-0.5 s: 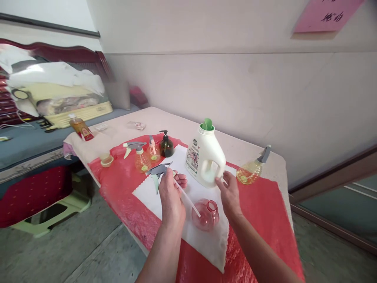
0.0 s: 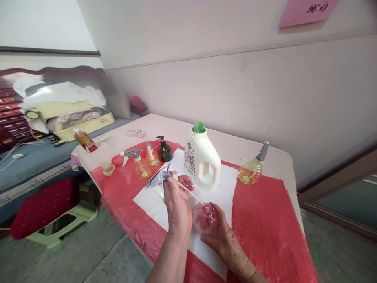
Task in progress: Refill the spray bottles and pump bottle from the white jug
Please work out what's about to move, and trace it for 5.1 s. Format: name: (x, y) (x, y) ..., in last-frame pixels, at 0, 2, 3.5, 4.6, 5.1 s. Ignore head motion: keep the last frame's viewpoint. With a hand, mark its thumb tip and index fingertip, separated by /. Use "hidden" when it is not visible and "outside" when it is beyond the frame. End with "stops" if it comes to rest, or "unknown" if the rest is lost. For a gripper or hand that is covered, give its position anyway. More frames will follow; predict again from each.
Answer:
pink spray bottle: (204, 219) (226, 227) (215, 215) (218, 224) (223, 238)
grey and green trigger spray head: (160, 177) (186, 178) (179, 179) (185, 179) (208, 191)
left hand: (168, 177)/(176, 174) (200, 182)/(205, 187) (192, 179)/(197, 184) (201, 183)/(202, 187) (226, 202)/(222, 204)

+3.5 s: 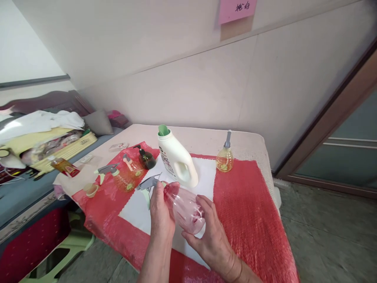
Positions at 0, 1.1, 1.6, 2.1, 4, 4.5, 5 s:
pink spray bottle: (186, 209) (190, 218) (194, 229) (217, 239) (245, 165) stops
grey and green trigger spray head: (148, 184) (153, 182) (176, 189) (210, 203) (252, 144) stops
ribbed yellow-green spray bottle: (123, 182) (123, 182) (123, 182) (123, 182) (123, 182) (123, 182) (141, 192)
grey and green trigger spray head: (108, 171) (108, 171) (108, 171) (108, 171) (108, 171) (108, 171) (100, 176)
left hand: (159, 181)/(168, 185) (166, 183)/(172, 186) (190, 195)/(191, 198) (201, 212)/(210, 202) (160, 184)/(164, 188) (129, 179)/(123, 176) (122, 185)/(123, 179)
right hand: (188, 229)/(195, 198) (206, 201)/(188, 209) (199, 254)/(190, 206) (242, 280)/(202, 228) unknown

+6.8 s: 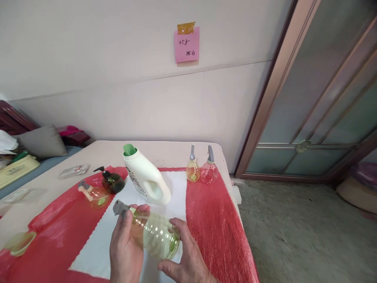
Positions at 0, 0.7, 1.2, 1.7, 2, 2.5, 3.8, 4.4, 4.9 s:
white detergent jug: (145, 175) (145, 175) (145, 175) (145, 175) (143, 175) hidden (163, 182) hidden hidden
ribbed yellow-green spray bottle: (158, 235) (160, 238) (161, 230) (142, 249) stops
grey and green trigger spray head: (122, 208) (112, 213) (50, 248) (52, 245) (50, 245) (68, 237) (52, 247) (53, 245) (59, 242)
left hand: (129, 210)/(134, 208) (118, 210)/(126, 207) (53, 242)/(70, 233) (61, 235)/(76, 229) (60, 237)/(73, 230) (82, 225)/(88, 223) (68, 235)/(77, 231) (64, 235)/(74, 231) (71, 231)/(81, 228)
right hand: (159, 267)/(169, 220) (169, 262)/(168, 223) (164, 247)/(169, 221) (164, 233)/(171, 213) (140, 195)/(155, 179) unknown

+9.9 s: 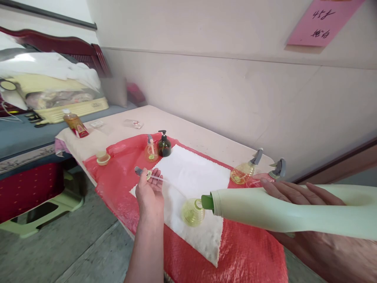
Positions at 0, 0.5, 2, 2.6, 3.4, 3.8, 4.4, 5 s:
white detergent jug: (297, 212) (297, 213) (268, 200) (215, 161) stops
ribbed yellow-green spray bottle: (193, 212) (193, 212) (193, 212) (193, 212) (212, 209) (248, 209) (261, 216) (258, 227)
grey and green trigger spray head: (143, 172) (143, 172) (144, 172) (144, 171) (174, 162) (205, 175) (210, 177) (206, 178)
left hand: (146, 169)/(150, 170) (146, 169)/(150, 170) (147, 169)/(152, 170) (147, 168)/(152, 169) (184, 168)/(186, 166) (211, 179)/(214, 180) (218, 183)/(217, 181) (214, 184)/(212, 183)
right hand: (285, 213)/(262, 188) (287, 214)/(261, 189) (252, 204)/(280, 217) (215, 180)/(220, 172) (208, 223)/(216, 202) (227, 221)/(232, 200) (231, 221)/(237, 200) (249, 211)/(225, 211)

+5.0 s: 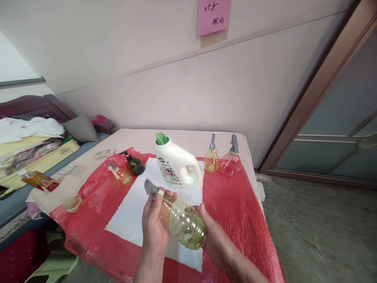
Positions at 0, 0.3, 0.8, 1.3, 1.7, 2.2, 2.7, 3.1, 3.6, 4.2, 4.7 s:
ribbed yellow-green spray bottle: (186, 223) (181, 215) (180, 216) (182, 211) (184, 216) (189, 223) (204, 191) (210, 176) (210, 178) (199, 180) (199, 180)
grey and green trigger spray head: (152, 189) (145, 191) (145, 192) (149, 189) (151, 188) (174, 189) (201, 168) (214, 158) (213, 159) (200, 162) (200, 162)
small yellow spray bottle with peach trigger: (120, 174) (120, 174) (120, 174) (120, 174) (120, 174) (120, 174) (120, 174) (120, 174) (120, 174) (120, 174) (120, 182)
left hand: (159, 192)/(162, 191) (151, 193)/(157, 191) (152, 193)/(157, 191) (154, 191)/(157, 188) (155, 190)/(159, 189) (180, 199)/(178, 190) (180, 191)/(180, 189) (176, 192)/(178, 191) (166, 191)/(171, 191) (130, 191)/(138, 192) (96, 205)/(102, 203)
right hand: (202, 204)/(187, 212) (197, 206)/(188, 207) (200, 202)/(182, 209) (191, 223)/(192, 198) (193, 222)/(188, 206) (185, 248)/(187, 199) unknown

